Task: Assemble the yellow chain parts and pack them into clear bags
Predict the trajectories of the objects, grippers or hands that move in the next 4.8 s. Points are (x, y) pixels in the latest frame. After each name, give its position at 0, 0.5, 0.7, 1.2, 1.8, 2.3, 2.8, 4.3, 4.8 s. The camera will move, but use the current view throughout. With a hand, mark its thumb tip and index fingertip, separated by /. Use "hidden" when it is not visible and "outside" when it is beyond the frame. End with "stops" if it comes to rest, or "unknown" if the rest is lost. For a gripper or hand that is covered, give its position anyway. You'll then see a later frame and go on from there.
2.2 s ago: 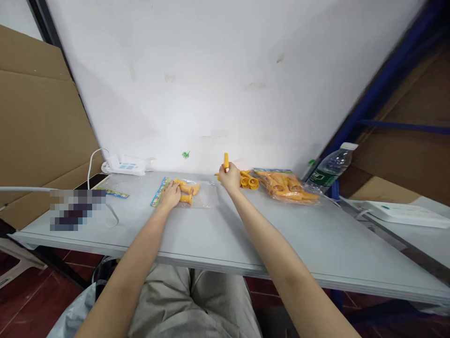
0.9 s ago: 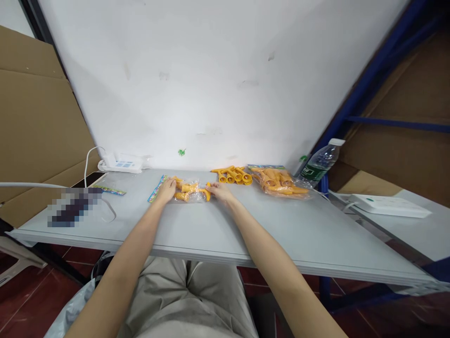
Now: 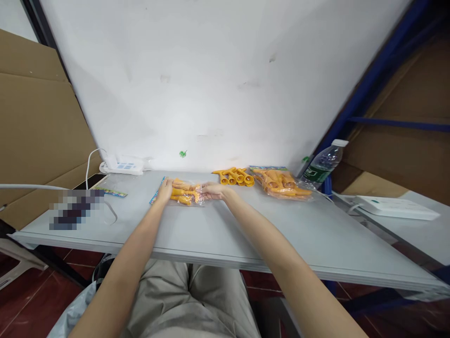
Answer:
yellow plastic chain part: hidden hidden hidden (224, 173) (219, 185) (219, 189) (224, 187) (197, 193) (197, 192)
right hand: (196, 194)/(195, 191) (194, 191)/(195, 192) (194, 191)/(196, 191) (219, 177)/(216, 175) (216, 181)/(212, 182) (218, 192)/(214, 188) (229, 191)/(227, 191) (200, 195)/(199, 197) (208, 190)/(210, 191)

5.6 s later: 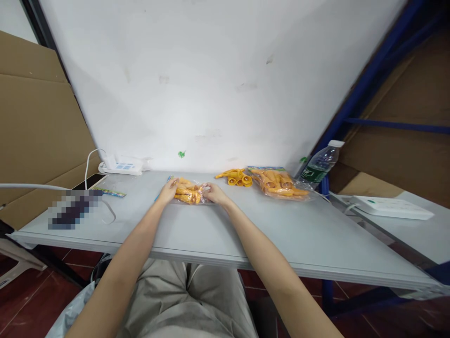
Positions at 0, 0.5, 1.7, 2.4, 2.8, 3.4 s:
clear bag with colorful header: (186, 192) (182, 189) (197, 203) (192, 208) (191, 210) (192, 212)
left hand: (176, 184)/(181, 178) (171, 185)/(176, 181) (177, 185)/(177, 186) (177, 184)/(174, 185) (180, 185)/(178, 184) (176, 189)/(176, 191)
right hand: (199, 193)/(201, 190) (199, 189)/(201, 191) (210, 185)/(213, 188) (206, 187)/(209, 188) (206, 189)/(206, 186) (210, 193)/(210, 192)

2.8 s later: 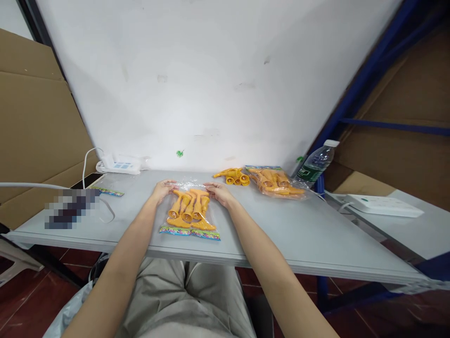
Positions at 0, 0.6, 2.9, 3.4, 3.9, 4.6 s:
clear bag with colorful header: (189, 208) (190, 210) hidden hidden (277, 175) (277, 175)
clear bag with colorful header: (119, 186) (119, 186) (119, 186) (119, 186) (119, 186) (134, 186)
left hand: (178, 184)/(176, 183) (175, 188)/(175, 190) (170, 185)/(174, 181) (170, 186)/(174, 181) (165, 186)/(163, 178) (157, 189)/(153, 184)

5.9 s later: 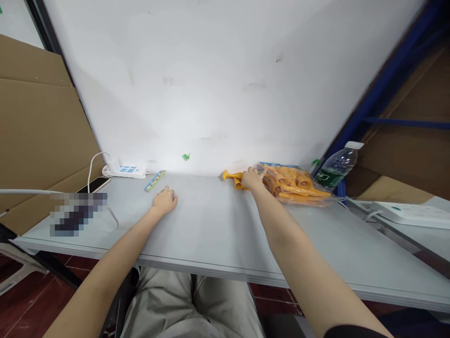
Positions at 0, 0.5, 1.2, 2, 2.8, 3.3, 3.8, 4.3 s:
clear bag with colorful header: (172, 188) (173, 189) (174, 189) (191, 192) (198, 195) (198, 195) (190, 195) (182, 190)
yellow plastic chain part: (233, 176) (224, 169) (210, 193) (209, 194) (197, 197) (194, 196) (188, 197) (177, 192)
left hand: (176, 196)/(174, 195) (183, 197)/(175, 195) (193, 189)/(187, 189) (209, 197)/(211, 197) (168, 189)/(175, 187) (169, 188)/(177, 186) (177, 189)/(183, 187) (170, 189)/(174, 189)
right hand: (245, 179)/(243, 176) (232, 174)/(231, 171) (219, 198)/(218, 188) (208, 198)/(207, 191) (203, 203)/(202, 197) (199, 204)/(198, 197) (204, 196)/(201, 194) (231, 191)/(231, 181)

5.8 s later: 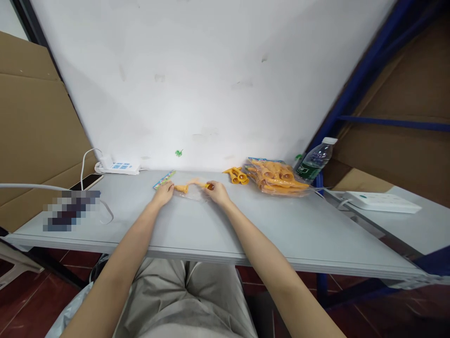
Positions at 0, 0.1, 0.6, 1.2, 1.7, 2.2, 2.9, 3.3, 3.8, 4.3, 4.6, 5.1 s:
yellow plastic chain part: (179, 189) (181, 189) (181, 192) (186, 196) (186, 196) (181, 195) (175, 194) (173, 193) (173, 193) (173, 193) (174, 195) (179, 196)
yellow plastic chain part: (201, 185) (197, 185) (191, 188) (191, 185) (190, 184) (186, 182) (178, 181) (177, 180) (175, 180) (175, 180) (176, 182) (180, 183)
yellow plastic chain part: hidden hidden hidden hidden hidden hidden (232, 180) (226, 180) (217, 188) (214, 183) (209, 187) (205, 186)
left hand: (172, 186)/(176, 187) (173, 186)/(178, 188) (175, 188)/(177, 189) (179, 190)/(181, 188) (180, 190)/(181, 186) (176, 189)/(176, 185) (169, 187)/(169, 184) (168, 187)/(167, 184) (167, 187)/(167, 184) (167, 187)/(167, 185) (168, 188)/(168, 183) (178, 189)/(179, 181)
right hand: (204, 189)/(204, 185) (201, 191)/(202, 187) (199, 195)/(195, 192) (199, 191)/(196, 186) (199, 190)/(197, 184) (208, 182)/(205, 182) (237, 184)/(234, 178) (225, 182)/(225, 182) (222, 187)/(216, 184) (217, 187)/(213, 184) (212, 190)/(207, 188) (210, 188)/(206, 188)

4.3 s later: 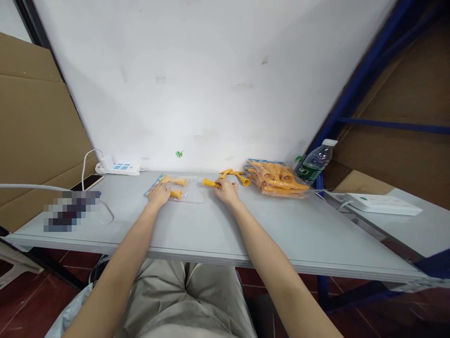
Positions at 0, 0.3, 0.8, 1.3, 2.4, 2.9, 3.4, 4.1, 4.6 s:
clear bag with colorful header: (176, 190) (177, 191) (180, 193) (183, 197) (182, 197) (182, 194) (182, 193) stops
yellow plastic chain part: (173, 194) (174, 196) (179, 197) (183, 202) (180, 202) (180, 199) stops
yellow plastic chain part: (175, 181) (176, 182) (180, 184) (183, 187) (182, 190) (181, 187) stops
yellow plastic chain part: (214, 184) (209, 188) (205, 187) (203, 188) (192, 190) (188, 189) stops
yellow plastic chain part: (226, 174) (226, 174) (226, 174) (226, 174) (226, 174) (226, 174) (226, 174) (220, 186) (205, 192)
left hand: (167, 188)/(167, 186) (168, 188)/(168, 184) (178, 190)/(179, 182) (182, 195)/(183, 185) (173, 186)/(175, 182) (171, 185)/(173, 180) (176, 189)/(181, 188) (173, 188)/(177, 184) (173, 188)/(177, 185)
right hand: (217, 188)/(213, 185) (212, 191)/(208, 189) (210, 190)/(206, 189) (212, 190)/(209, 194) (202, 191)/(203, 194) (198, 194)/(192, 190) (218, 187)/(218, 178) (220, 189)/(213, 185) (206, 196)/(201, 191)

